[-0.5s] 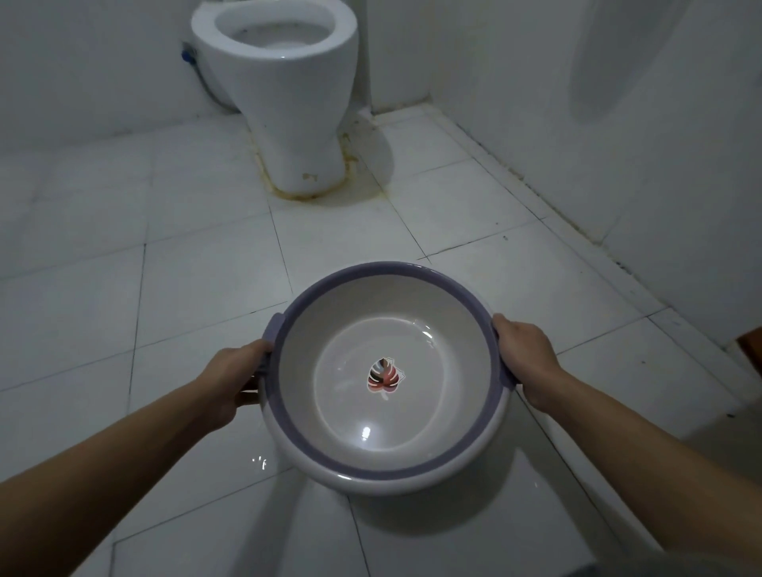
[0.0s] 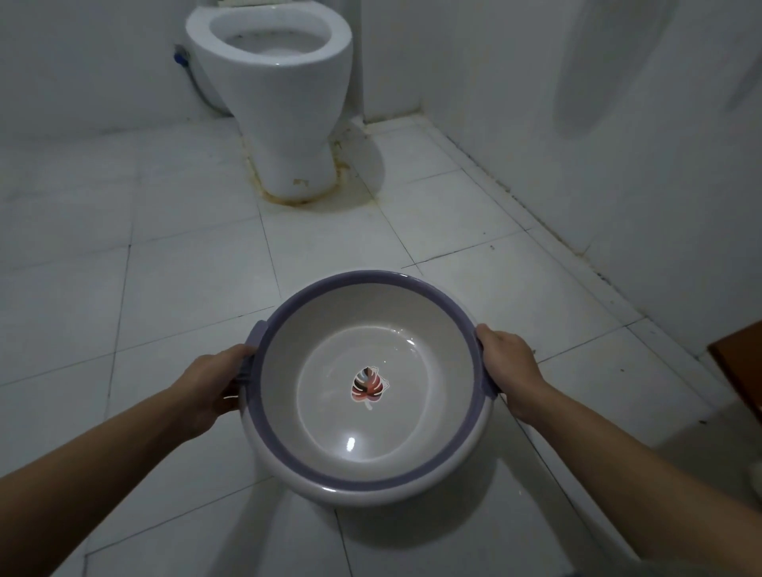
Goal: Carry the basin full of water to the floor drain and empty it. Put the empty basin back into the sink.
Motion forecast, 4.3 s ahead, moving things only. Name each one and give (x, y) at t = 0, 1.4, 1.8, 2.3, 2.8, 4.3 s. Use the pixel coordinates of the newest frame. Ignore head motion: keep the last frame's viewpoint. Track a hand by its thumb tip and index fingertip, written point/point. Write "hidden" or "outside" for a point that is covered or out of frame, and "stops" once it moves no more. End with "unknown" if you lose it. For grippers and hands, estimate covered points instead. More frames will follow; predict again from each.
white plastic basin with purple rim: (368, 385) (338, 362) (328, 343) (267, 229) hidden hidden
left hand: (259, 354)/(264, 365) (236, 334)/(239, 339) (222, 315)/(229, 323) (46, 167)/(83, 200) unknown
right hand: (482, 329)/(475, 355) (446, 315)/(441, 339) (443, 296)/(437, 320) (456, 153)/(436, 190) unknown

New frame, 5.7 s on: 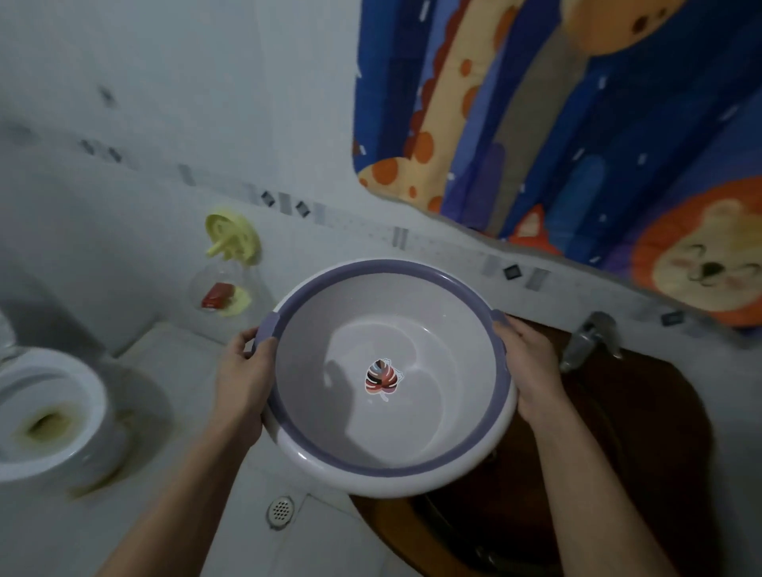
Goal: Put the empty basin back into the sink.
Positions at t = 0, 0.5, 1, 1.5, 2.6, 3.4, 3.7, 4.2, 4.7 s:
white plastic basin with purple rim: (385, 376) (499, 406) (551, 404) (529, 402) (487, 431) (502, 438) (509, 433) (504, 443) (503, 440)
left hand: (278, 334)/(270, 325) (404, 326)/(395, 316) (460, 315)/(440, 315) (443, 318)/(425, 314) (409, 372)/(395, 368) (436, 378)/(420, 378) (445, 367)/(435, 390) (442, 380)/(431, 404) (450, 374)/(429, 383)
right hand: (496, 319)/(488, 317) (640, 388)/(635, 377) (687, 387)/(678, 373) (660, 392)/(651, 379) (594, 419)/(588, 415) (601, 435)/(591, 443) (609, 429)/(592, 443) (593, 435)/(582, 455) (594, 436)/(591, 448)

